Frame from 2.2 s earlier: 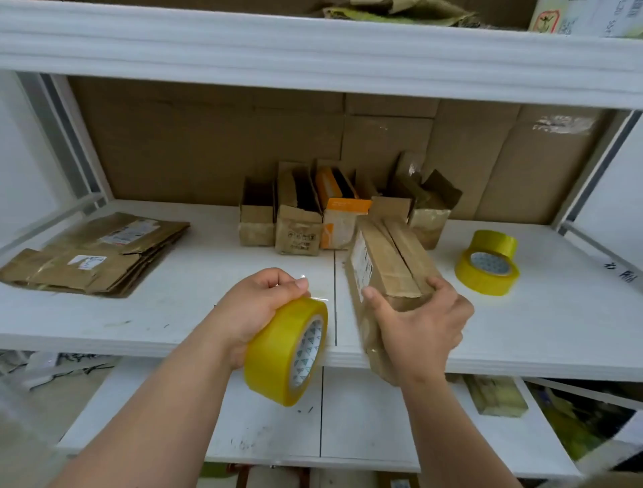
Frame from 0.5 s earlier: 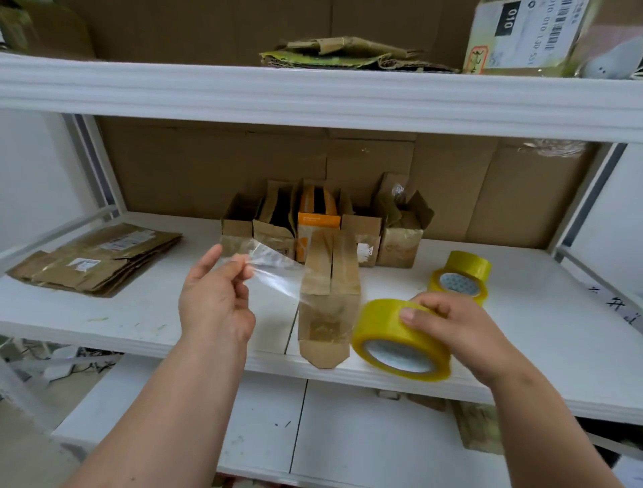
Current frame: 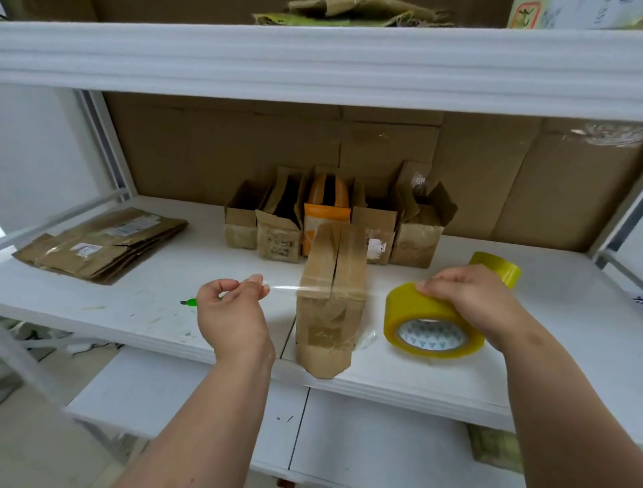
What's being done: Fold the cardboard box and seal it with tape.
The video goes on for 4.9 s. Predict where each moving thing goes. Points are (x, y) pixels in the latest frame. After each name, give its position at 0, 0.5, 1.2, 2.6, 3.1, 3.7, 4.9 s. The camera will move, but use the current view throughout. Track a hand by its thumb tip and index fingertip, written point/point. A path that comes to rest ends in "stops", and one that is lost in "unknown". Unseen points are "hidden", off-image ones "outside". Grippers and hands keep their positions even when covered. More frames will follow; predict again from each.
yellow tape roll: (434, 321) (432, 319) (396, 329) (380, 329) (313, 332) (289, 323) (277, 315)
narrow brown cardboard box: (332, 298) (332, 298) (332, 298) (329, 289) (306, 270) (302, 264) (313, 257)
green utility knife: (191, 302) (191, 302) (191, 302) (191, 302) (191, 302) (191, 302) (214, 296)
left hand: (257, 275)/(236, 284) (264, 283)/(248, 291) (295, 301)/(300, 291) (309, 300)/(291, 274) (285, 276)/(245, 244) (271, 272)/(261, 244) (201, 293)/(218, 288)
right hand: (412, 281)/(419, 298) (405, 282)/(413, 297) (362, 296)/(384, 309) (352, 299)/(359, 298) (319, 315)/(308, 291) (298, 318)/(289, 316) (287, 303)/(289, 285)

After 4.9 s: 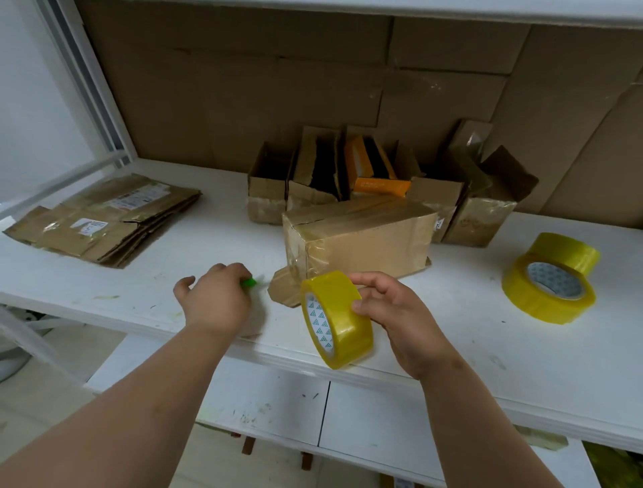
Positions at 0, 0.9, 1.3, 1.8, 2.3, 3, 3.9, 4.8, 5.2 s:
yellow tape roll: (337, 319) (342, 323) (345, 323) (342, 323) (340, 320) (330, 325) (332, 331) (346, 331) (343, 328)
green utility knife: (246, 284) (358, 265) (367, 268) (345, 264) (339, 266) (367, 274) (413, 297) hidden hidden
left hand: (232, 282)/(250, 275) (311, 278)/(273, 254) (334, 291)/(311, 283) (332, 296)/(322, 276) (329, 297)/(319, 278) (315, 304)/(315, 277) (340, 284)/(329, 280) (327, 271)/(328, 235) (323, 264)/(335, 242)
right hand: (347, 303)/(344, 278) (377, 260)/(370, 266) (370, 267)/(360, 260) (338, 267)/(331, 254) (332, 256)/(335, 263) (373, 264)/(376, 276) (325, 283)/(326, 276) (338, 284)/(339, 281) (335, 280)/(336, 277)

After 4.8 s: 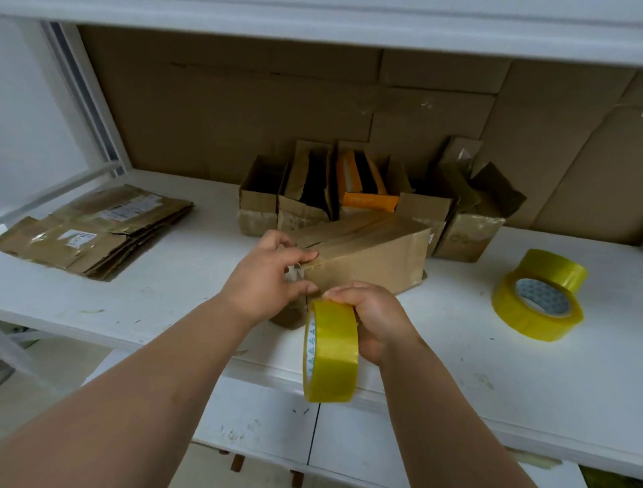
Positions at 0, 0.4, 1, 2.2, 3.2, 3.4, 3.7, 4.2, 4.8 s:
yellow tape roll: (331, 349) (329, 346) (328, 341) (317, 348) (428, 364) (452, 367) (466, 362) (466, 338) (506, 362)
narrow brown cardboard box: (357, 261) (353, 260) (351, 260) (360, 258) (416, 273) (421, 275) (428, 275) (436, 276) (431, 266)
left hand: (314, 287)/(316, 250) (310, 279)/(323, 257) (308, 274)/(328, 255) (318, 284)/(319, 297) (409, 289)/(397, 255) (424, 297)/(445, 298) (450, 322)/(456, 308) (438, 284)/(413, 241) (410, 285)/(395, 262)
right hand: (324, 300)/(325, 298) (322, 296)/(322, 294) (319, 292)/(322, 288) (345, 285)/(350, 261) (441, 315)/(428, 318) (461, 316)/(452, 334) (474, 321)/(468, 331) (486, 311)/(469, 303) (543, 318)/(535, 315)

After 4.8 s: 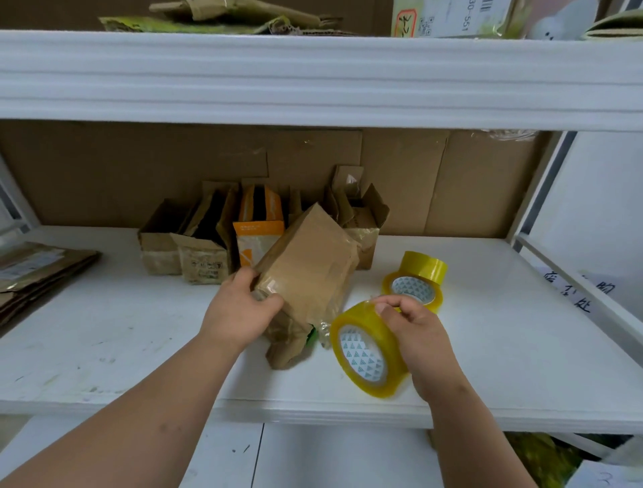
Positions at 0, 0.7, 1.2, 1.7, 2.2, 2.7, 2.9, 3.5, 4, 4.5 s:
yellow tape roll: (369, 349) (401, 338) (425, 347) (404, 347) stops
narrow brown cardboard box: (305, 277) (317, 281) (311, 283) (287, 257) (292, 236) (457, 253) (506, 231) (470, 237) (439, 231) (451, 215)
left hand: (279, 295)/(269, 278) (277, 288)/(269, 266) (270, 268)/(260, 256) (231, 260)/(235, 258) (235, 258)/(270, 270) (394, 268)/(406, 265) (463, 258)/(463, 248) (429, 255)/(425, 236) (414, 267)/(406, 237) (372, 266)/(362, 239)
right hand: (379, 304)/(372, 303) (414, 295)/(406, 296) (371, 323)/(357, 313) (262, 300)/(299, 292) (257, 324)/(294, 273) (449, 282)/(473, 274) (499, 251)/(517, 244) (469, 248)/(479, 235) (446, 251)/(460, 237) (426, 238)/(423, 226)

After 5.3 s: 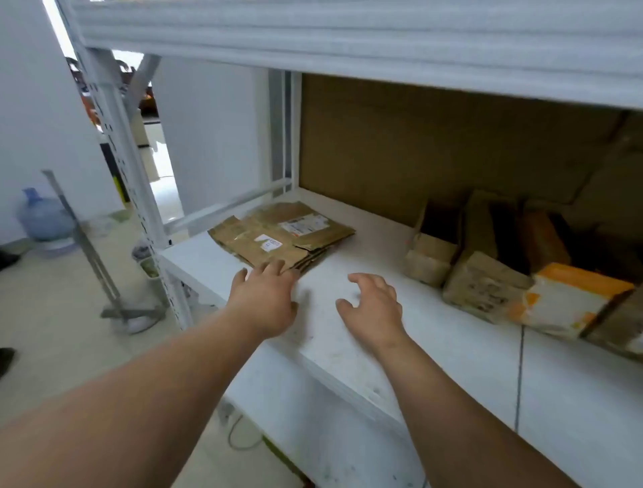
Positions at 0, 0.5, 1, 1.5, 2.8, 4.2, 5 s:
wide brown cardboard box: (281, 234) (291, 244) (291, 154) (390, 265) (496, 357) (495, 365) (508, 371)
left hand: (297, 299)/(298, 266) (254, 255)/(270, 234) (232, 169)/(240, 175) (307, 236)/(320, 237) (463, 286)/(455, 291) (505, 312)/(496, 288) outside
right hand: (340, 297)/(347, 274) (309, 252)/(297, 239) (294, 239)/(316, 223) (465, 253)/(477, 252) (634, 358)/(599, 343) outside outside

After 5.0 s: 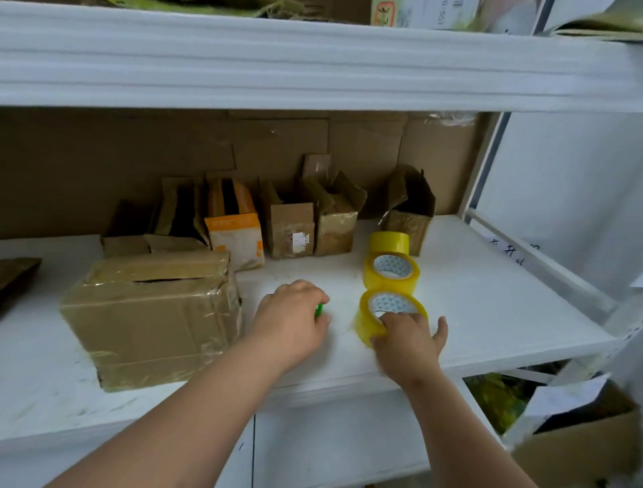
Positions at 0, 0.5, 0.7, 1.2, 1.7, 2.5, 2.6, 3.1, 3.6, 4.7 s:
yellow tape roll: (391, 317) (375, 312) (362, 302) (238, 259) (165, 242) (244, 265) (247, 271) (261, 290) (248, 297) (231, 327)
left hand: (328, 310)/(329, 291) (343, 309)/(340, 299) (324, 285)/(325, 291) (188, 217)/(189, 231) (46, 198)/(53, 211) (31, 256)/(35, 264) (30, 266)/(39, 273) (66, 296)/(68, 304) (53, 312)/(88, 313) (173, 293)/(145, 254)
right hand: (380, 331)/(379, 315) (363, 323)/(366, 307) (347, 308)/(351, 293) (240, 269)/(254, 252) (210, 246)/(209, 228) (242, 241)/(252, 248) (242, 248)/(251, 254) (242, 270)/(260, 275) (227, 274)/(254, 280) (201, 288)/(237, 300)

